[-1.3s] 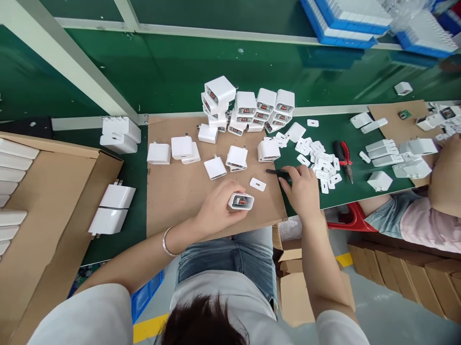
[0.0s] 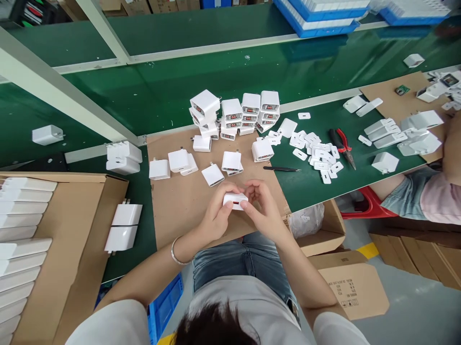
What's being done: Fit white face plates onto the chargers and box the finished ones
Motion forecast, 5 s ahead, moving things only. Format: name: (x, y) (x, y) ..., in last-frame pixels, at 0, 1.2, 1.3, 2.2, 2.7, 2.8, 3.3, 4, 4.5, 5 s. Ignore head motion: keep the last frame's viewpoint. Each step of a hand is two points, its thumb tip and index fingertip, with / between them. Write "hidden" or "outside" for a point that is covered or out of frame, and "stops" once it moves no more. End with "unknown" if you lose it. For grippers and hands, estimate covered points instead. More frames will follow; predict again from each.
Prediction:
white charger: (235, 200) (249, 199) (249, 198) (252, 199) (256, 201) (254, 200) (178, 155) stops
white face plate: (236, 204) (248, 205) (249, 206) (250, 207) hidden hidden hidden hidden hidden hidden
white charger: (212, 174) (212, 174) (212, 174) (212, 174) (212, 174) (212, 174) (212, 174) (212, 174) (212, 174) (217, 185)
left hand: (232, 201)/(240, 196) (249, 201)/(244, 193) (249, 199)/(244, 194) (251, 201)/(246, 197) (253, 215)/(250, 193) (250, 213)/(251, 192) (185, 168)/(175, 143) (189, 167)/(174, 149) (209, 187)/(210, 170) (218, 193)/(220, 182)
right hand: (241, 203)/(241, 187) (253, 201)/(247, 190) (254, 200)/(248, 191) (252, 200)/(250, 194) (265, 209)/(257, 188) (261, 208)/(261, 185) (257, 196)/(255, 189) (253, 198)/(246, 197) (293, 178)/(292, 173) (316, 156)/(316, 149)

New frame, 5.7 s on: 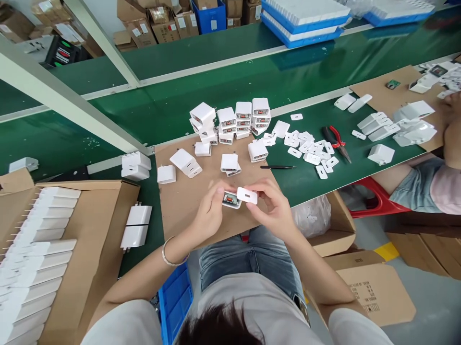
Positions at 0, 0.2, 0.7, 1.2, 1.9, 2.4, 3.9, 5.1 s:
white charger: (231, 199) (232, 196) (229, 195) (227, 195) (229, 197) (238, 192) (240, 195) (171, 158)
white face plate: (247, 196) (237, 197) (231, 198) (229, 199) (231, 201) (241, 198) (242, 204) hidden
left hand: (223, 187)/(235, 195) (222, 185)/(233, 194) (223, 193)/(233, 192) (220, 198)/(229, 189) (223, 200)/(231, 190) (235, 194)/(235, 190) (239, 202)/(237, 192) (180, 168)/(168, 154)
right hand: (248, 204)/(244, 190) (240, 204)/(235, 191) (234, 204)/(227, 192) (231, 197)/(231, 182) (237, 190)/(228, 186) (241, 192)/(244, 183) (240, 198)/(242, 187) (241, 195)/(242, 182)

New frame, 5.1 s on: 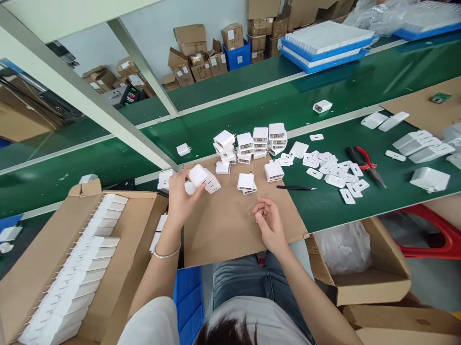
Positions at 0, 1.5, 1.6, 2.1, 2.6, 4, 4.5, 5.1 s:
white charger: (197, 175) (199, 176) (199, 176) (199, 176) (187, 173) (212, 207) (246, 214) (248, 214)
white face plate: hidden hidden hidden hidden (222, 196) (234, 206) (261, 228) (261, 230)
white charger: (184, 149) (186, 125) (173, 138) (235, 214) stops
left hand: (204, 184)/(196, 172) (191, 129)/(187, 121) (178, 139)/(163, 120) (220, 212)/(214, 194) (187, 179)/(188, 166) (204, 209)/(217, 196) (244, 225)/(240, 217) (248, 223)/(246, 211)
right hand: (257, 213)/(258, 200) (250, 214)/(247, 214) (249, 208)/(246, 204) (225, 187)/(230, 179) (227, 192)/(217, 194) (222, 204)/(223, 192) (243, 223)/(252, 222) (247, 224)/(248, 204)

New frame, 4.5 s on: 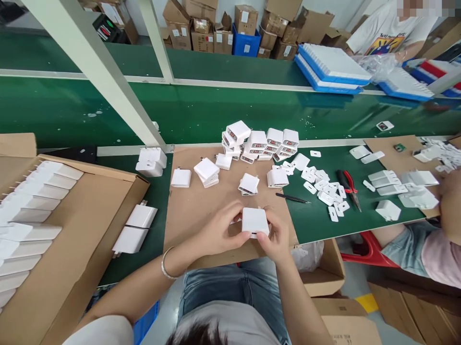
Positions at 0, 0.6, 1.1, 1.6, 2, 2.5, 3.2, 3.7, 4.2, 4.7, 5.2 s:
white charger: (255, 221) (255, 220) (258, 222) (261, 222) (263, 226) (262, 224) (269, 228) (261, 219) (258, 217) (258, 221) (259, 222)
white face plate: (255, 234) (253, 235) (251, 237) (244, 236) (243, 241) hidden hidden (238, 230) (238, 230) (239, 235) (239, 236)
left hand: (253, 234)/(246, 223) (252, 230)/(250, 216) (258, 237)/(253, 222) (265, 237)/(258, 220) (268, 242)/(260, 224) (264, 235)/(253, 221) (274, 243)/(262, 227) (261, 232)/(257, 212) (257, 230)/(251, 205) (263, 235)/(250, 219) (263, 233)/(249, 222)
right hand: (254, 232)/(257, 229) (254, 232)/(254, 209) (260, 229)/(263, 219) (259, 231)/(267, 230) (262, 237)/(270, 233) (260, 233)/(266, 228) (263, 241)/(272, 233) (263, 228)/(268, 226) (258, 231)/(264, 206) (255, 234)/(264, 230) (257, 236)/(268, 234)

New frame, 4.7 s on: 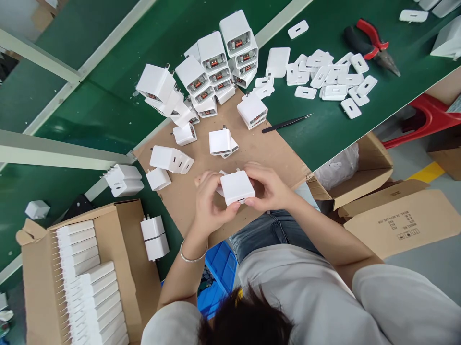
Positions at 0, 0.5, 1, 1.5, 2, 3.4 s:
white face plate: (241, 199) (242, 200) (246, 201) (240, 195) (241, 189) hidden
left hand: (244, 204)/(231, 188) (242, 203)/(233, 190) (252, 205)/(234, 194) (233, 191)/(229, 193) (239, 194)/(231, 189) (249, 198)/(237, 186)
right hand: (239, 204)/(252, 190) (241, 206)/(259, 192) (246, 204)/(256, 193) (239, 192)/(252, 190) (240, 189)/(250, 188) (247, 196)/(262, 187)

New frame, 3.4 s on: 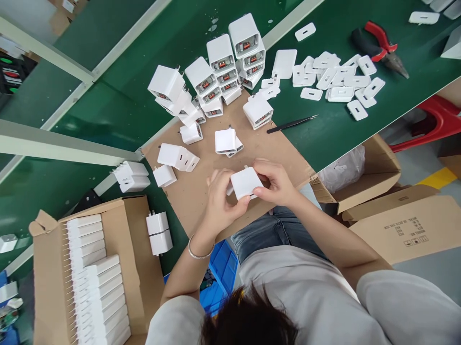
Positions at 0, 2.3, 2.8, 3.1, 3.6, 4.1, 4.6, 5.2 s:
white charger: (170, 155) (170, 155) (170, 155) (170, 155) (170, 155) (170, 155) (168, 166) (191, 162)
white charger: (246, 183) (153, 152) (153, 152) (153, 152) (153, 152) (153, 152) (153, 154) (184, 160)
white charger: (53, 198) (53, 198) (53, 198) (6, 148) hidden (204, 146) (204, 153) (205, 159)
stack of white chargers: (188, 161) (188, 161) (188, 161) (188, 161) (188, 161) (188, 161) (178, 167) (197, 159)
right hand: (250, 193)/(266, 185) (241, 180)/(242, 183) (240, 179)/(240, 183) (237, 176)/(239, 181) (238, 178)/(240, 184) (237, 181)/(237, 184) (142, 181)/(134, 143) (187, 183)/(166, 160)

